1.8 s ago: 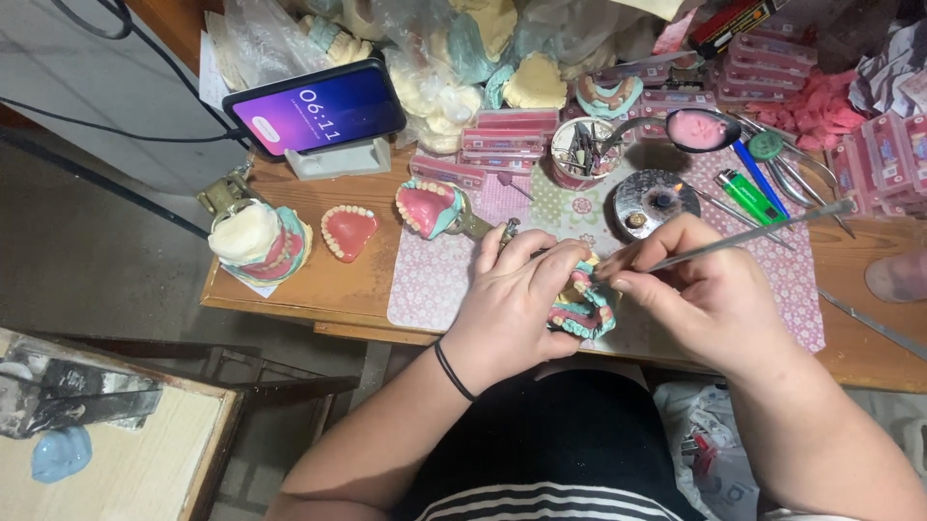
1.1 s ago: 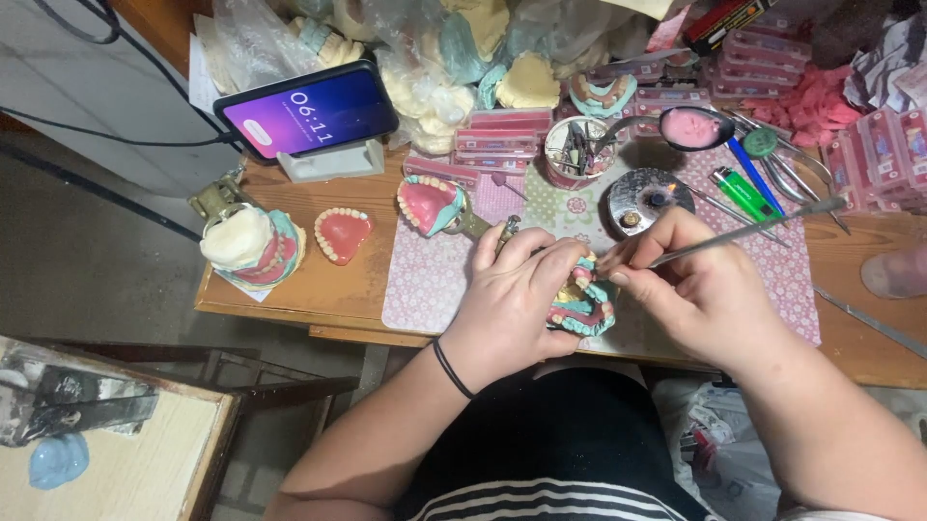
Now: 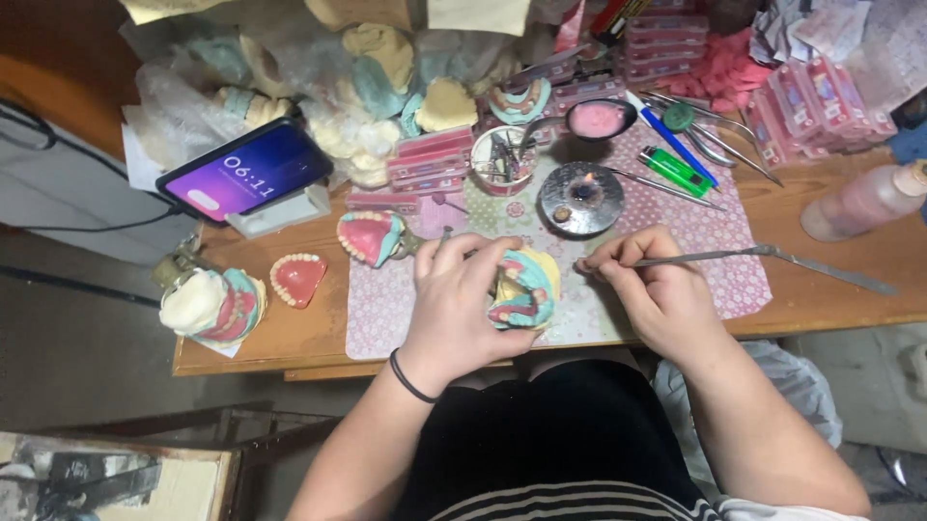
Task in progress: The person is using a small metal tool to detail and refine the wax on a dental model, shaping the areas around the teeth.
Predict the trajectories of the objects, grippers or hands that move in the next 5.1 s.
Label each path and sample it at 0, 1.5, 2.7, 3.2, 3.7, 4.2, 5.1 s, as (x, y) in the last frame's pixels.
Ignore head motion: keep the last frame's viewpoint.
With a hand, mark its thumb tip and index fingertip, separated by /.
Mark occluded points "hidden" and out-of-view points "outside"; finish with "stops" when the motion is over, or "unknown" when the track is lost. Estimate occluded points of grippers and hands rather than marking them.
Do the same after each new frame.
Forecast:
thin metal wax carving tool: (684, 258) (520, 399) outside (835, 368) (658, 274) (691, 253) (691, 253)
brass articulator with teal and yellow dental models: (510, 289) (441, 277) (508, 291) (519, 291) (503, 307) (508, 305) (502, 318)
pink wax partial denture: (523, 297) (423, 266) hidden (540, 291) (514, 311) (532, 302) (523, 318)
left hand: (531, 330)/(513, 243) (470, 328)/(441, 216) (539, 338)/(514, 238) (551, 340)/(527, 236) (525, 365)/(506, 262) (528, 362)/(517, 261) (490, 344)/(492, 331)
right hand: (600, 262)/(622, 268) (476, 374)/(482, 315) outside (759, 308)/(752, 295) (677, 275)/(666, 249) (612, 304)/(616, 267) (526, 370)/(530, 240)

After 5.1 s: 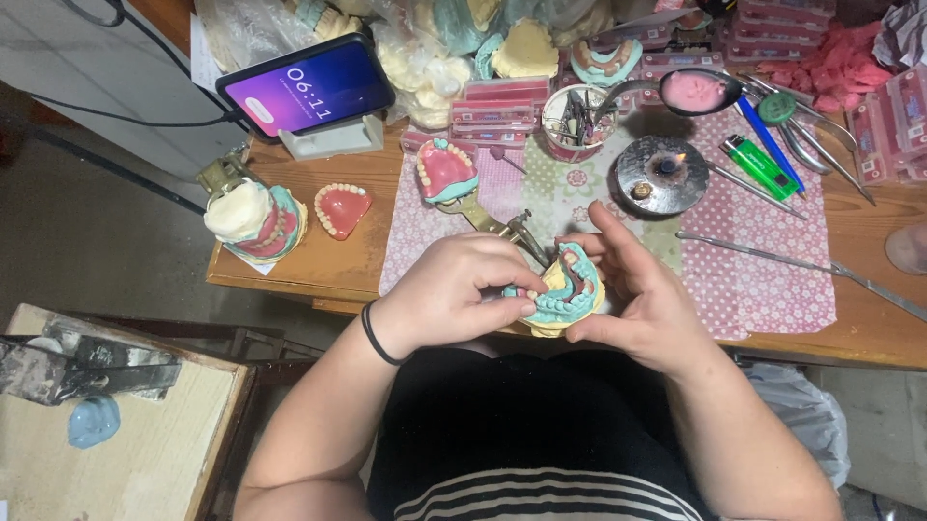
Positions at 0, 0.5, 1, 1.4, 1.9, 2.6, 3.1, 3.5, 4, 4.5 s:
brass articulator with teal and yellow dental models: (550, 282) (547, 282) (541, 289) (542, 287) (539, 283) (548, 279) (550, 291) (542, 277) (568, 262) (563, 272)
pink wax partial denture: (574, 287) (561, 292) (541, 297) (541, 296) (539, 291) (556, 292) (560, 314) (572, 301) (586, 272) (586, 282)
left hand: (536, 305)/(540, 293) (559, 348)/(547, 297) (557, 344)/(541, 297) (559, 340)/(542, 295) (557, 334)/(540, 290) (554, 337)/(540, 292) (559, 349)/(547, 310) (560, 323)/(556, 304) (586, 289)/(580, 260) (581, 259)/(591, 244)
right hand: (564, 341)/(594, 208) (555, 339)/(556, 243) (580, 298)/(550, 295) (572, 302)/(547, 302) (568, 295)/(544, 297) (583, 287)/(543, 267) (572, 272)/(534, 276) (578, 265)/(549, 258) (588, 323)/(609, 198) (566, 327)/(643, 189)

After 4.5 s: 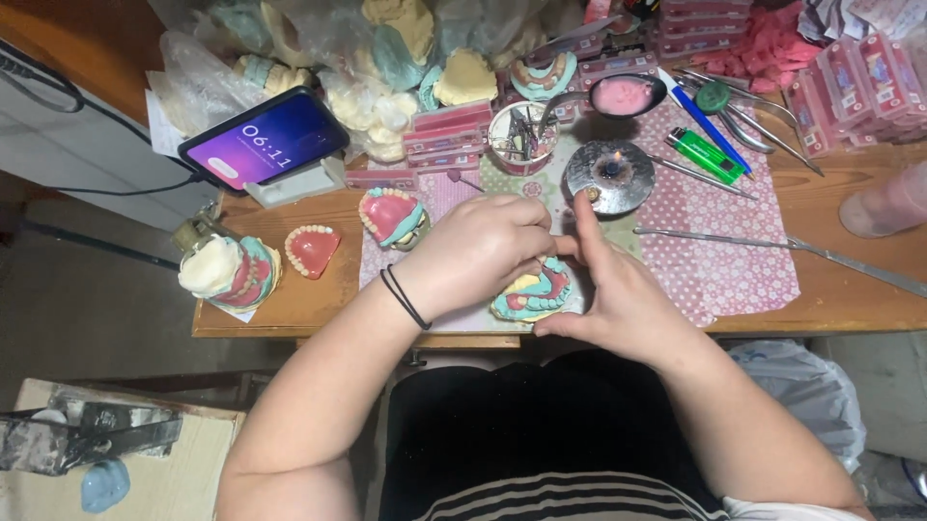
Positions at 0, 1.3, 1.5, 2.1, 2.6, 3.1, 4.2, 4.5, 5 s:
left hand: (540, 269)/(547, 254) (523, 326)/(511, 294) (525, 314)/(513, 299) (520, 302)/(516, 297) (522, 274)/(534, 253) (545, 257)/(536, 253) (552, 282)/(570, 272) (554, 276)/(568, 265) (557, 271)/(575, 261)
right hand: (539, 336)/(591, 194) (539, 337)/(564, 203) (536, 335)/(563, 203) (550, 326)/(549, 217) (573, 308)/(549, 200) (542, 326)/(580, 193) (548, 315)/(593, 188) stops

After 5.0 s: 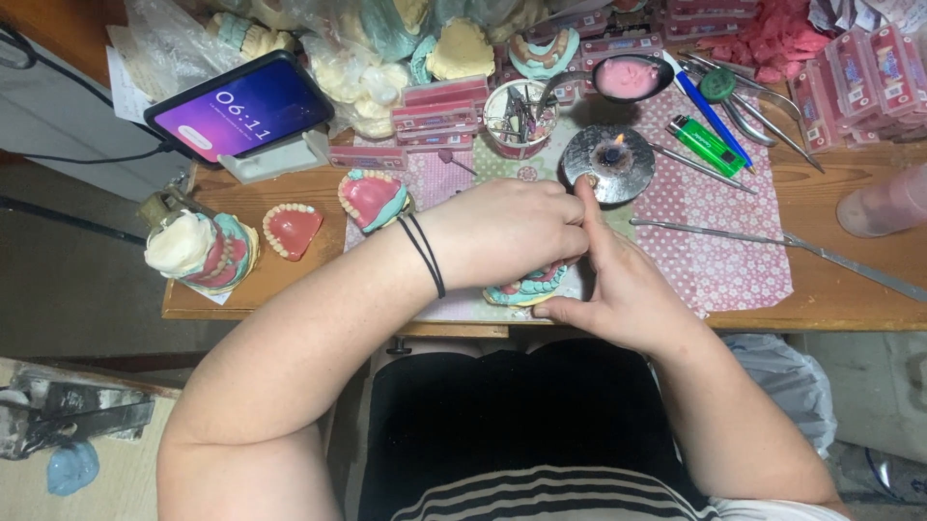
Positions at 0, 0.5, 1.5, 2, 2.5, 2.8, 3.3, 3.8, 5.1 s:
brass articulator with teal and yellow dental models: (520, 281) (523, 261) (518, 267) (516, 268) (524, 286) (520, 281) (519, 281) (519, 260) (522, 280)
left hand: (550, 262)/(568, 252) (515, 303)/(497, 278) (532, 249)/(531, 236) (537, 241)/(529, 233) (536, 271)/(561, 261) (542, 264)/(560, 256) (544, 262)/(570, 250) (517, 303)/(494, 289) (540, 267)/(539, 250)

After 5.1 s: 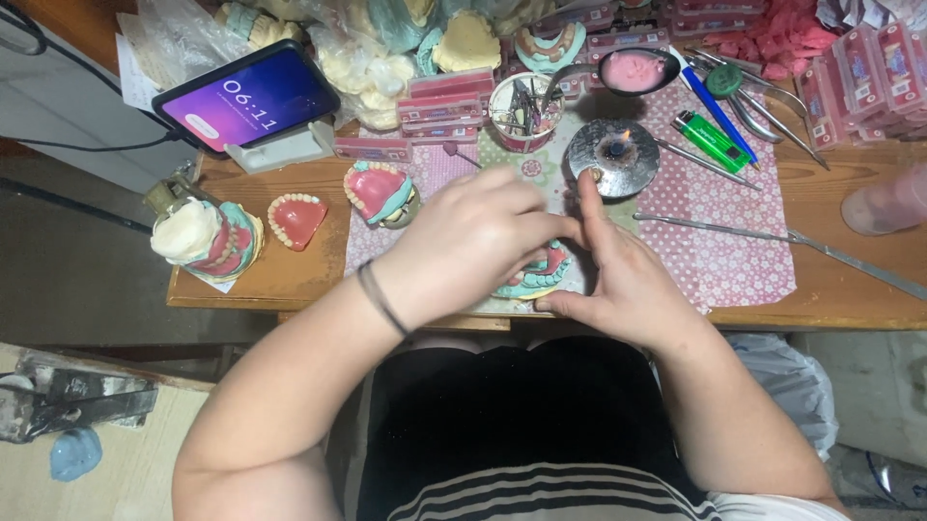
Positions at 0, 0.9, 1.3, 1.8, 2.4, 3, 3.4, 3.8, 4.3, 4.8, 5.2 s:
brass articulator with teal and yellow dental models: (526, 272) (522, 272) (525, 266) (527, 262) (520, 249) (522, 246) (524, 245) (527, 238) (528, 235) (513, 241) (512, 244)
pink wax partial denture: (552, 262) (549, 265) (550, 255) (553, 253) (556, 247) (556, 245) (556, 245) (554, 237) (553, 235) (467, 145) (474, 161)
left hand: (545, 259)/(543, 242) (548, 252)/(571, 247) (551, 246)/(559, 237) (566, 240)/(561, 222) (527, 233)/(530, 209) (539, 219)/(532, 209) (538, 225)/(530, 211) (528, 268)/(516, 264) (522, 262)/(523, 256) (454, 182)/(449, 173) (449, 179)/(452, 166)
right hand: (541, 302)/(587, 175) (545, 301)/(590, 171) (552, 299)/(589, 184) (579, 235)/(582, 237) (615, 242)/(608, 220) (533, 292)/(587, 175) (531, 292)/(586, 174) (531, 293)/(584, 175) (531, 293)/(584, 176) (531, 294)/(586, 172) (528, 297)/(588, 169)

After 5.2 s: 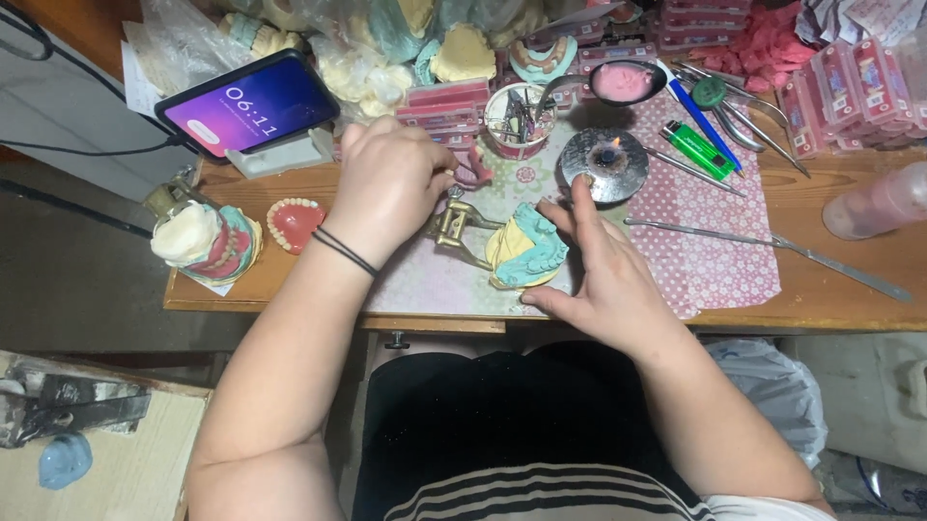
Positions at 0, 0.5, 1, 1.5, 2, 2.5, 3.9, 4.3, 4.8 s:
thin metal wax carving tool: (707, 233) (707, 233) (707, 233) (707, 233) (707, 233) (707, 233) (702, 229) (793, 280) outside
brass articulator with teal and yellow dental models: (508, 246) (503, 248) (502, 254) (526, 241) (574, 233) (575, 234) (608, 239) (663, 271) outside
left hand: (446, 184)/(449, 171) (454, 289)/(460, 279) (475, 290)/(488, 247) (522, 284)/(530, 194) (578, 244)/(578, 219) (577, 253)/(565, 204) (614, 270)/(600, 221) (660, 304)/(662, 257) (906, 417)/outside
right hand: (523, 298)/(581, 173) (509, 304)/(556, 169) (507, 309)/(581, 212) (541, 295)/(622, 197) (606, 296)/(625, 289) (608, 289)/(619, 287) (771, 238)/(762, 231) (847, 301)/(837, 291) outside

